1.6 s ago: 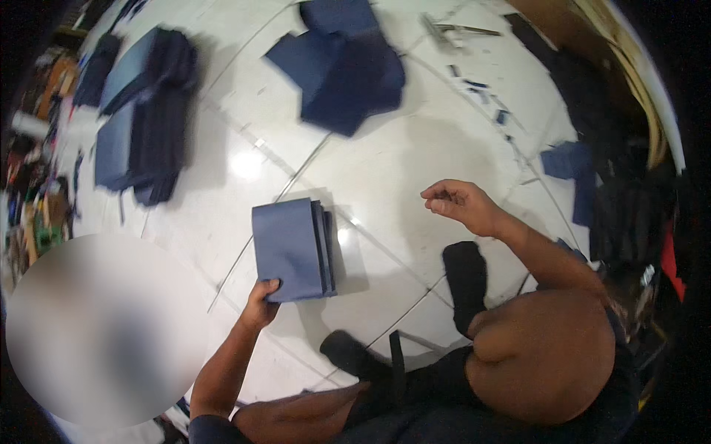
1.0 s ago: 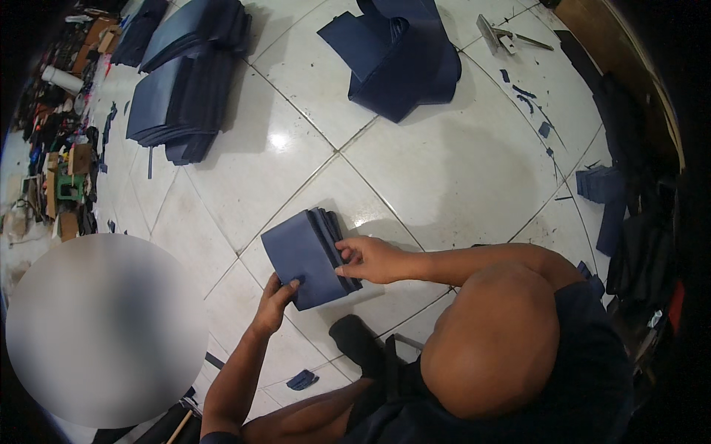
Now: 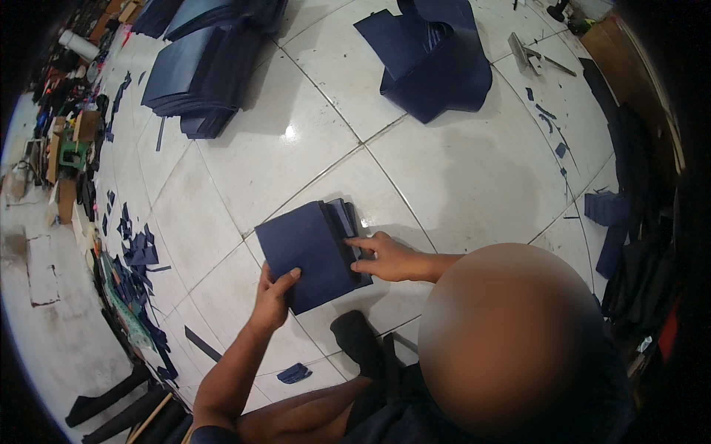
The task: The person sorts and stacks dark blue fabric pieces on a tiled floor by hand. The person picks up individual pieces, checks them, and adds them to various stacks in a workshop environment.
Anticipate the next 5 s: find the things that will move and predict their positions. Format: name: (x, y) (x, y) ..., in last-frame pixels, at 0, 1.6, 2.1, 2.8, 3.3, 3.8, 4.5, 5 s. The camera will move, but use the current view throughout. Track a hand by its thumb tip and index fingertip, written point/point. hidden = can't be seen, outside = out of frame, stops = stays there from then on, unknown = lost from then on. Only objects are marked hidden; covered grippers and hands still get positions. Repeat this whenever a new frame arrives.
folded stack of dark blue fabric pieces: (306, 256) (235, 258) stops
stack of dark blue fabric pieces: (348, 240) (336, 250) (339, 245) (336, 247) (346, 242) (340, 243) (341, 244) (334, 247)
left hand: (296, 272)/(286, 252) (332, 243)/(322, 215) (333, 250)/(327, 225) (333, 251)/(327, 227) (339, 245)/(329, 227) (342, 235)/(335, 212) (341, 240)/(332, 227) (324, 250)/(320, 241)
right hand: (357, 268)/(349, 243) (353, 234)/(348, 216) (354, 230)/(346, 217) (350, 238)/(346, 228) (362, 228)/(357, 215) (359, 243)/(355, 236) (350, 246)/(354, 240) (347, 229)/(346, 209)

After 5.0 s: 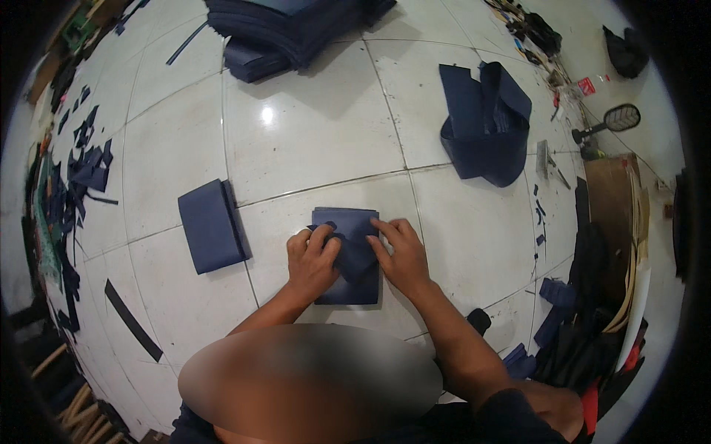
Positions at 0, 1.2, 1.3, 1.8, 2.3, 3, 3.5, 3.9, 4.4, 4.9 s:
left hand: (329, 255)/(334, 245) (334, 259)/(343, 239) (332, 256)/(339, 241) (333, 255)/(342, 238) (331, 257)/(344, 234) (334, 254)/(349, 234) (332, 259)/(345, 238) (333, 254)/(341, 238) (334, 256)/(346, 235) (332, 260)/(348, 231)
right hand: (368, 243)/(375, 223) (358, 260)/(359, 244) (367, 244)/(369, 228) (359, 262)/(365, 245) (366, 249)/(368, 239) (361, 255)/(366, 245) (369, 243)/(372, 235) (374, 242)/(376, 229) (373, 238)/(375, 227) (363, 257)/(368, 250)

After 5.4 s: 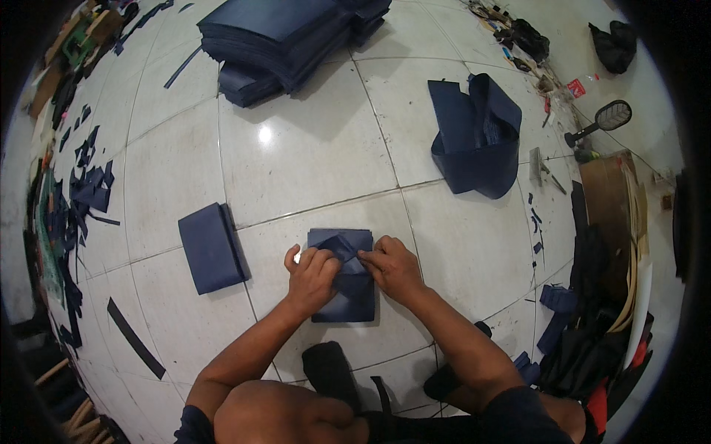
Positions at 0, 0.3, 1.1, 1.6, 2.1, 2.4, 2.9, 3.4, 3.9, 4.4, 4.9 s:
left hand: (329, 275)/(339, 261) (331, 277)/(343, 252) (330, 277)/(346, 248) (333, 282)/(343, 261) (332, 279)/(342, 265) (333, 282)/(341, 264) (332, 280)/(344, 256) (332, 281)/(338, 268) (333, 281)/(340, 266) (334, 279)/(342, 263) (332, 280)/(339, 269)
right hand: (367, 265)/(365, 252) (360, 277)/(364, 270) (358, 275)/(359, 263) (367, 269)/(367, 255) (364, 262)/(371, 255) (360, 258)/(373, 249) (354, 280)/(361, 266) (362, 263)/(363, 254) (359, 255)/(367, 249) (352, 286)/(350, 275) (361, 261)/(363, 250)

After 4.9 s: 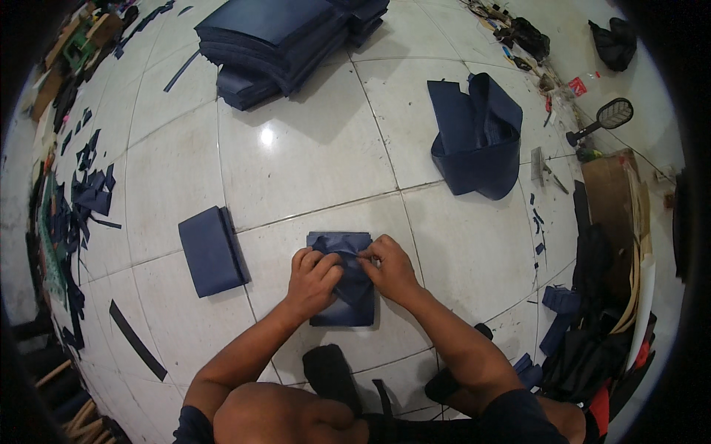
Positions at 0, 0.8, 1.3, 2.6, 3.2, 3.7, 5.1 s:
left hand: (332, 282)/(338, 272) (336, 283)/(342, 265) (333, 280)/(344, 250) (334, 281)/(340, 261) (331, 279)/(341, 255) (333, 282)/(338, 263) (334, 280)/(342, 253)
right hand: (361, 263)/(363, 252) (367, 260)/(366, 244) (355, 269)/(362, 257) (362, 260)/(367, 250) (352, 273)/(360, 262) (363, 259)/(367, 246) (350, 274)/(355, 266)

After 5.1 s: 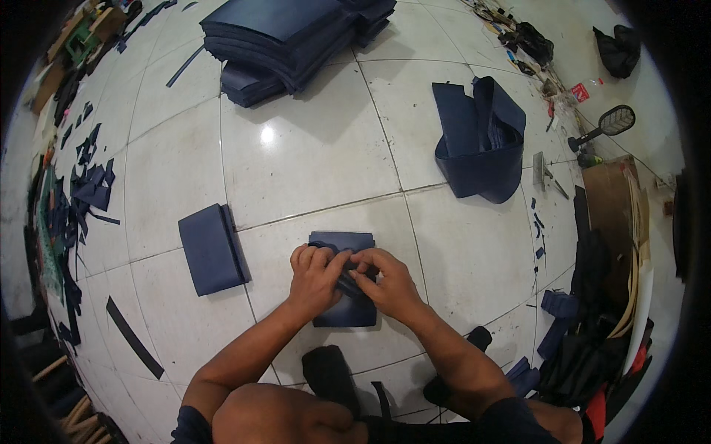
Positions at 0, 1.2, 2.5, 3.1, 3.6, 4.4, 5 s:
right hand: (354, 275)/(359, 266) (369, 262)/(369, 254) (362, 271)/(365, 262) (361, 273)/(364, 264) (365, 263)/(367, 252) (366, 261)/(367, 249) (361, 266)/(366, 255)

